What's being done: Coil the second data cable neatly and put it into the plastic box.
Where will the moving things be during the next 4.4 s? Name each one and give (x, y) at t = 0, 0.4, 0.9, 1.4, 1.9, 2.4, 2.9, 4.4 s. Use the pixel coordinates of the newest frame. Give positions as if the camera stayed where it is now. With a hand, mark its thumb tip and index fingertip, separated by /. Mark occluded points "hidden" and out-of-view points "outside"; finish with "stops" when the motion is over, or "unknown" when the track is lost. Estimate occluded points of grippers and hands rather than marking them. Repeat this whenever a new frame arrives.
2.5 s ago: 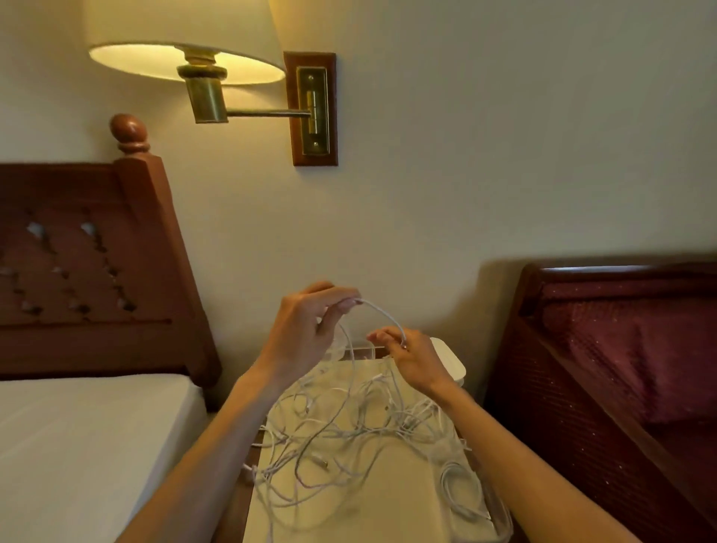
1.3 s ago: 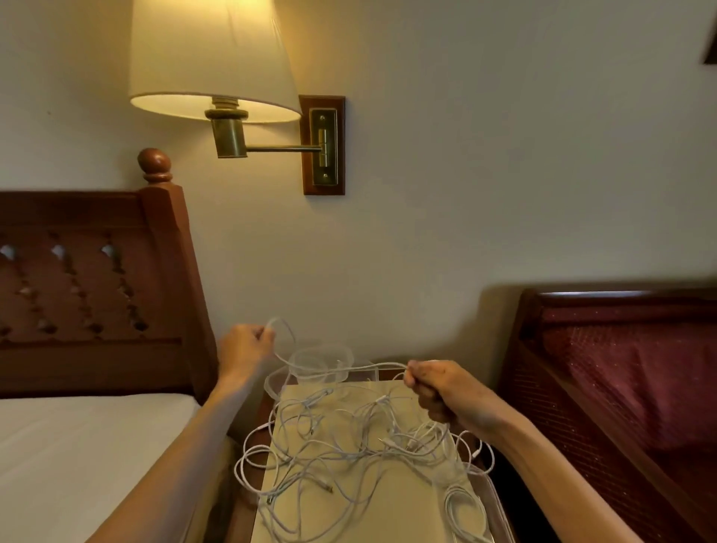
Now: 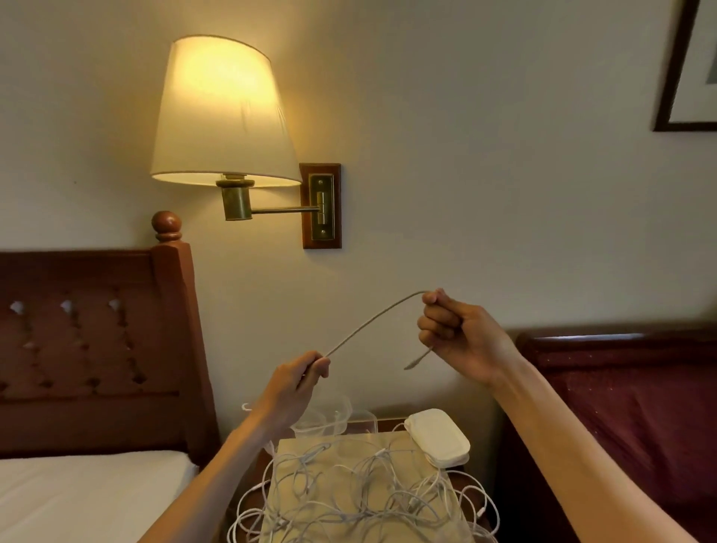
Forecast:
white data cable: (370, 320) (398, 369) (373, 320) (371, 324) (408, 295) (393, 345) (386, 351) (389, 345)
left hand: (325, 359)/(327, 378) (391, 383)/(367, 406) (368, 294)/(365, 307) (365, 286)/(360, 313) (350, 387)/(352, 413) (386, 326)/(381, 343) (381, 312)/(391, 341) (380, 329)/(367, 341)
right hand: (436, 292)/(430, 302) (400, 290)/(379, 307) (386, 295)/(372, 324) (383, 302)/(375, 321) (436, 265)/(435, 277) (385, 312)/(379, 350) (390, 316)/(395, 340) (380, 317)/(377, 352)

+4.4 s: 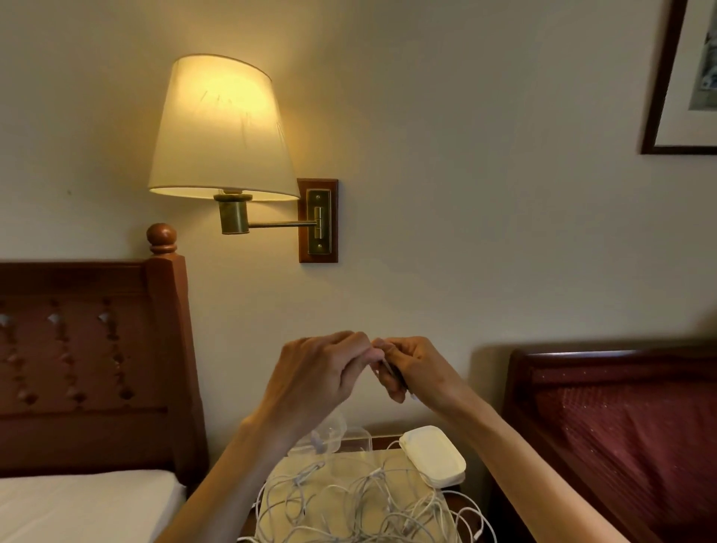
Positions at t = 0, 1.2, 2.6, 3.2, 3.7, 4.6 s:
white data cable: (387, 365) (357, 374) (370, 377) (399, 379) (381, 389) (373, 406)
left hand: (378, 349)/(364, 361) (342, 342)/(343, 377) (354, 341)/(366, 376) (301, 402)/(311, 403) (371, 393)/(359, 415) (356, 399)/(369, 401)
right hand: (378, 336)/(375, 372) (383, 347)/(378, 352) (389, 358)/(379, 372) (417, 347)/(410, 360) (384, 370)/(372, 391) (386, 364)/(380, 397)

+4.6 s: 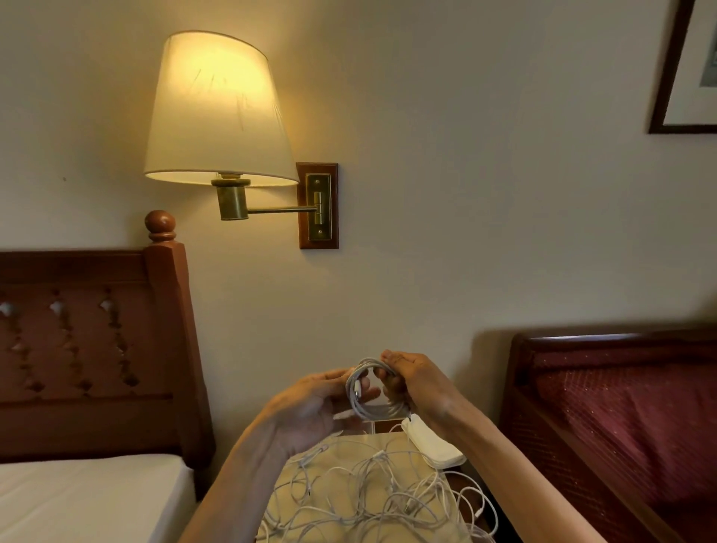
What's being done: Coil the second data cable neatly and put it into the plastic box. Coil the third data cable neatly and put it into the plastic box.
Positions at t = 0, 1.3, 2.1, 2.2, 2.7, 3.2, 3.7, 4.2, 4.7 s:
white data cable: (375, 389) (387, 395) (412, 463) (443, 499) outside outside outside stops
clear plastic box: (322, 420) (322, 420) (322, 420) (322, 420) (322, 420) (322, 420) (322, 420) (316, 408) (330, 393)
left hand: (359, 383)/(372, 384) (359, 382)/(364, 394) (372, 461)/(377, 458) (388, 533)/(390, 533) outside outside (339, 473)/(345, 469) (289, 415)/(278, 416) (304, 398)/(297, 382)
right hand: (388, 347)/(382, 380) (399, 359)/(387, 384) (425, 448)/(413, 468) (444, 490)/(443, 512) outside outside (393, 478)/(385, 470) (345, 414)/(339, 411) (358, 404)/(365, 397)

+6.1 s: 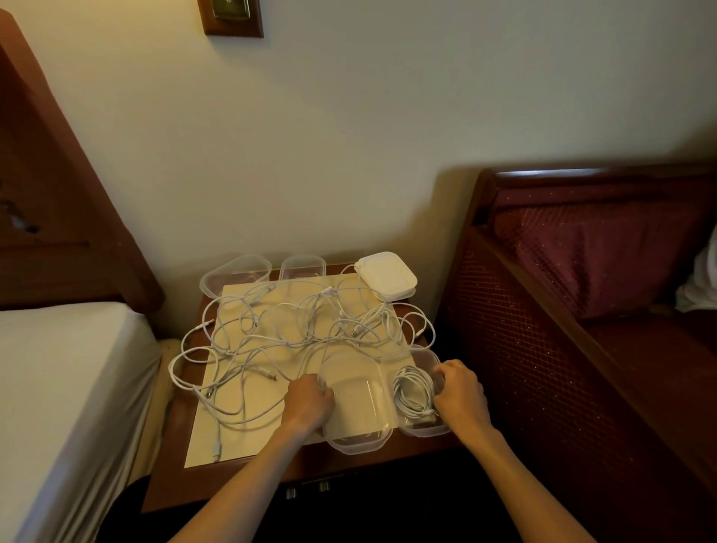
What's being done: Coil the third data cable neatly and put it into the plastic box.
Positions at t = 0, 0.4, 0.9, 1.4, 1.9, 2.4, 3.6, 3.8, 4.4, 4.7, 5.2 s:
white data cable: hidden hidden (347, 305) (331, 249) (301, 236) (285, 132) (294, 131) (294, 151) (203, 76) (231, 101) (208, 89)
left hand: (324, 388)/(320, 401) (325, 358)/(314, 364) (316, 331)/(321, 297) (300, 241)/(311, 239) (257, 238)/(262, 237) (257, 204)/(268, 229) (243, 90)/(248, 84) (286, 173)/(302, 194) outside/(95, 4) (168, 115)/(169, 65) (85, 39)/(110, 44)
right hand: (444, 385)/(433, 373) (406, 349)/(399, 336) (347, 303)/(347, 310) (354, 281)/(347, 287) (349, 252)/(346, 279) (333, 112)/(295, 115) (310, 82)/(292, 101) (313, 88)/(299, 102) (300, 143)/(291, 179) (259, 90)/(264, 129) (316, 146)/(310, 179)

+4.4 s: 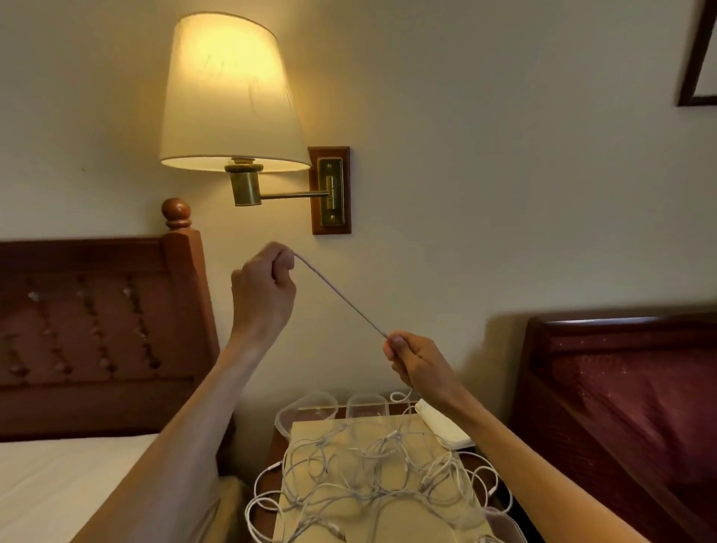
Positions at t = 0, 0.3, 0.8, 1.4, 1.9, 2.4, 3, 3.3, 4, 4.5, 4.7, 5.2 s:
white data cable: (341, 294) (350, 301) (337, 296) (384, 311) (365, 313) (363, 294) (376, 280) (378, 288) (420, 337) (393, 299) (402, 302) (394, 298)
left hand: (276, 256)/(292, 265) (309, 312)/(313, 280) (276, 277)/(290, 279) (375, 316)/(380, 306) (304, 321)/(310, 296) (300, 283)/(311, 285) (340, 278)/(349, 288) (346, 304)/(349, 314) (420, 357)/(401, 386) (387, 261)/(387, 278) (388, 268)/(397, 266) (374, 277)/(384, 303)
right hand: (395, 328)/(389, 355) (368, 294)/(370, 319) (403, 326)/(398, 350) (389, 307)/(390, 326) (419, 300)/(417, 324) (429, 302)/(430, 333) (412, 288)/(414, 317) (432, 278)/(427, 292) (410, 282)/(397, 306) (408, 268)/(398, 291) (408, 266)/(414, 287) (412, 263)/(409, 276)

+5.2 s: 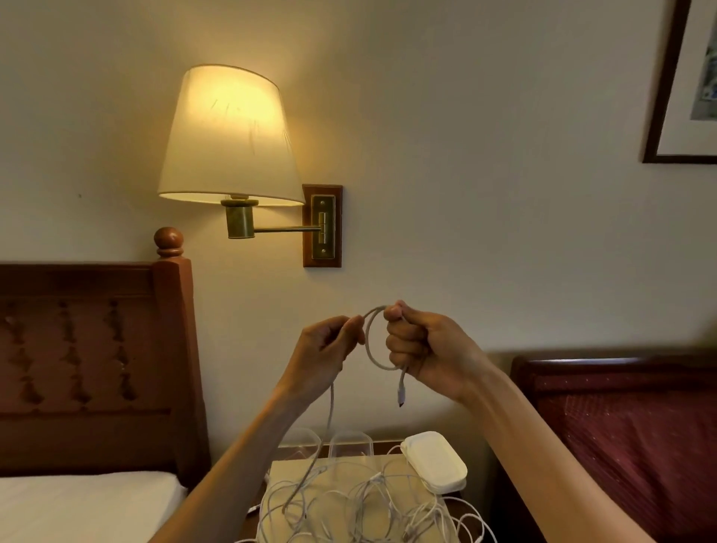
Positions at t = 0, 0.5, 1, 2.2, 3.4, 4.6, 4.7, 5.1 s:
white data cable: (379, 338) (396, 304) (383, 342) (397, 316) (373, 362) (357, 353) stops
left hand: (360, 317)/(369, 342) (339, 378)/(335, 404) (375, 329)/(365, 338) (316, 348)/(317, 365) (365, 328)/(380, 353) (347, 323)/(348, 353) (349, 326)/(352, 356) (347, 318)/(348, 353)
right hand: (397, 305)/(393, 319) (417, 277)/(415, 291) (379, 317)/(370, 349) (419, 286)/(425, 298) (378, 323)/(375, 354) (390, 333)/(381, 344) (389, 328)/(380, 336) (373, 351)/(379, 348)

